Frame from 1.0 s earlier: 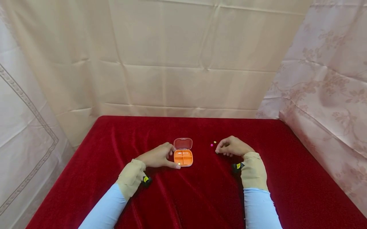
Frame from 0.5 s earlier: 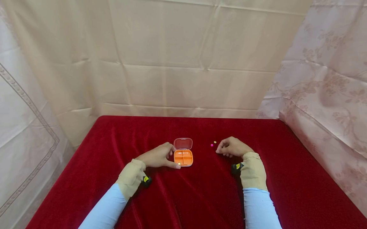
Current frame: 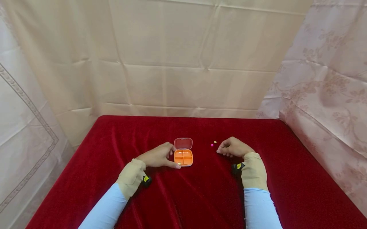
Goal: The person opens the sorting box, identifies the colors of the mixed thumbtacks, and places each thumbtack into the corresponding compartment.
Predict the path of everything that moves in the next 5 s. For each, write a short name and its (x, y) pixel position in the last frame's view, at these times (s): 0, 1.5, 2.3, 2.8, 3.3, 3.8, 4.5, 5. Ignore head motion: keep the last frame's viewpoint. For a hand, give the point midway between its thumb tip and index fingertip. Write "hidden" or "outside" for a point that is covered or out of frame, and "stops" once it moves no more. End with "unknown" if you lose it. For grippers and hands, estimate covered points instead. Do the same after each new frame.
green thumbtack: (218, 152) (223, 138) (221, 139) (219, 142) (217, 144) (215, 144) (212, 145) (211, 146)
right hand: (219, 152) (224, 141) (221, 142) (220, 143) (218, 144) (217, 144) (214, 145) (212, 146)

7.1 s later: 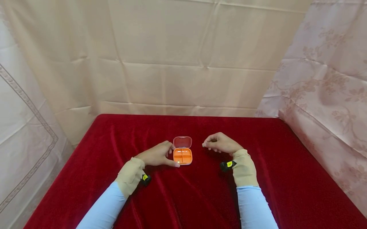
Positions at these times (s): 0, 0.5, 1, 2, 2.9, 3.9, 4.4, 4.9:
green thumbtack: (203, 145) (199, 147) (197, 147) (195, 148) (192, 149) (188, 149) (184, 151) (180, 152)
right hand: (204, 146) (201, 147) (199, 147) (197, 148) (194, 149) (190, 150) (185, 151) (182, 153)

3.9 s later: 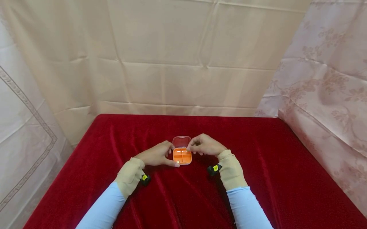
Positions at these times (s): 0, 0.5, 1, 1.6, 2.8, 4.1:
green thumbtack: (188, 149) (184, 151) (180, 152) hidden hidden hidden
right hand: (189, 150) (185, 151) (181, 153) (179, 153) (180, 153) (187, 150)

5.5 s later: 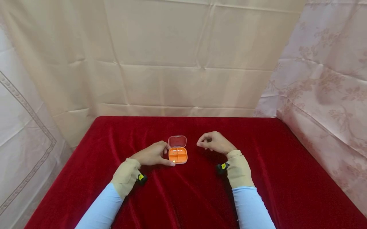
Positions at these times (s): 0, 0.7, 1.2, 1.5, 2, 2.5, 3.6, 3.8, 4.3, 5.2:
yellow thumbtack: (213, 141) (213, 141) (213, 141) (213, 141) (213, 141) (213, 141) (215, 137) stops
right hand: (199, 145) (207, 142) (211, 142) (214, 140) (215, 141) (214, 141) (216, 138) (217, 137) (221, 135) (217, 137)

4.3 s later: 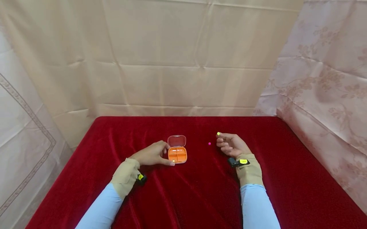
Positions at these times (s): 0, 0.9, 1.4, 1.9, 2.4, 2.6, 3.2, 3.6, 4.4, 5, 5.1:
yellow thumbtack: (218, 134) (216, 134) (216, 135) (215, 135) (212, 137) (212, 137) (211, 137) (209, 137) (206, 138) stops
right hand: (220, 135) (216, 136) (217, 137) (216, 137) (214, 138) (214, 138) (212, 138) (211, 138) (207, 139) stops

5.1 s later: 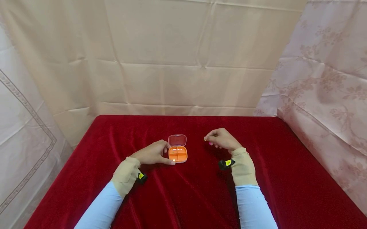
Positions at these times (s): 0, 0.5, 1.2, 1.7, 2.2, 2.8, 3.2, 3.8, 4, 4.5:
yellow thumbtack: (205, 137) (202, 139) (198, 140) (196, 141) (194, 142) (189, 144) (187, 146) (185, 147) stops
right hand: (206, 139) (203, 140) (200, 142) (198, 142) (195, 143) (191, 145) (189, 147) (187, 148) stops

